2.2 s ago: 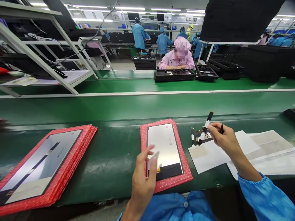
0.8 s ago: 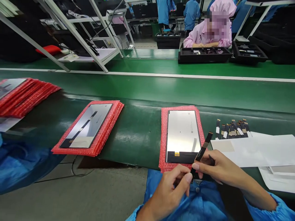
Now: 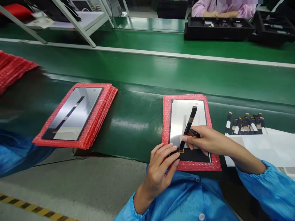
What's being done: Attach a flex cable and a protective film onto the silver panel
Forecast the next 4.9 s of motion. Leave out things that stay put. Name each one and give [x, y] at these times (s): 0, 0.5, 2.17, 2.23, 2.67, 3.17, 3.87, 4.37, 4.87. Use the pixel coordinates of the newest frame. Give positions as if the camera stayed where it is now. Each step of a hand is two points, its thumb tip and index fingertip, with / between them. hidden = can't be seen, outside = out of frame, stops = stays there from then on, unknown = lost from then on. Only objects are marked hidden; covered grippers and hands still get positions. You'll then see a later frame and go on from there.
black flex cable: [188, 128] [188, 129] [184, 129] [184, 129] [181, 129] [183, 129] [186, 129] stops
black tweezers: [195, 133] [194, 132] [199, 132] [204, 132] [244, 167] [289, 163] [266, 147] [266, 148] [273, 166]
left hand: [177, 162]/[180, 156] [176, 162]/[179, 156] [183, 166]/[182, 152] [182, 166]/[182, 152] [176, 166]/[182, 153] [181, 168]/[191, 157] [245, 137]/[246, 139] [237, 136]/[245, 140] [231, 133]/[246, 141]
right hand: [183, 139]/[190, 146] [183, 140]/[189, 145] [189, 138]/[195, 141] [195, 137]/[201, 141] [233, 166]/[223, 157] outside/[267, 157] [258, 144]/[250, 142] [259, 145]/[251, 147] [261, 164]/[258, 163]

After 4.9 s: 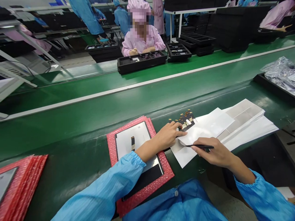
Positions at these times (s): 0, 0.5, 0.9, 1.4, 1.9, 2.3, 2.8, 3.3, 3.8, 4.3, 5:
black tweezers: [200, 146] [235, 177] [220, 175] [198, 172] [176, 166] stops
gray protective film: [179, 144] [180, 173] [172, 167] [159, 174] [148, 174] stops
left hand: [175, 134]/[187, 134] [174, 135]/[186, 134] [158, 152]/[159, 146] [148, 184]/[146, 191] [137, 187]/[136, 196] [139, 186]/[138, 193] [141, 186]/[138, 195] [140, 186]/[138, 192] stops
right hand: [194, 149]/[193, 150] [215, 175]/[214, 178] [203, 174]/[201, 178] [186, 173]/[182, 178] [168, 168]/[168, 174] [170, 168]/[170, 173] [169, 169]/[168, 174] [169, 168]/[168, 174] [168, 169]/[167, 173] stops

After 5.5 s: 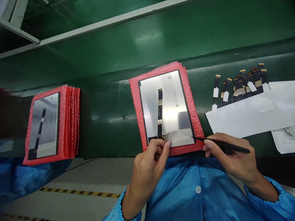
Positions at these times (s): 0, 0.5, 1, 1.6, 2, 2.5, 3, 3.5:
black tweezers: [223, 145] [222, 145] [222, 145] [229, 144] [217, 135] [209, 143] stops
gray protective film: [179, 138] [179, 138] [179, 137] [180, 138] [180, 138] [178, 138] [184, 134] [180, 136]
left hand: [170, 146]/[167, 149] [170, 146]/[167, 149] [171, 147]/[167, 149] [172, 148]/[167, 148] [172, 148]/[167, 148] [171, 145]/[167, 146] [186, 153]/[185, 136] [174, 156]/[173, 139]
right hand: [207, 143]/[204, 146] [206, 143]/[204, 146] [206, 143]/[203, 146] [215, 144]/[213, 124] [206, 136]/[199, 122] [197, 144]/[191, 135] stops

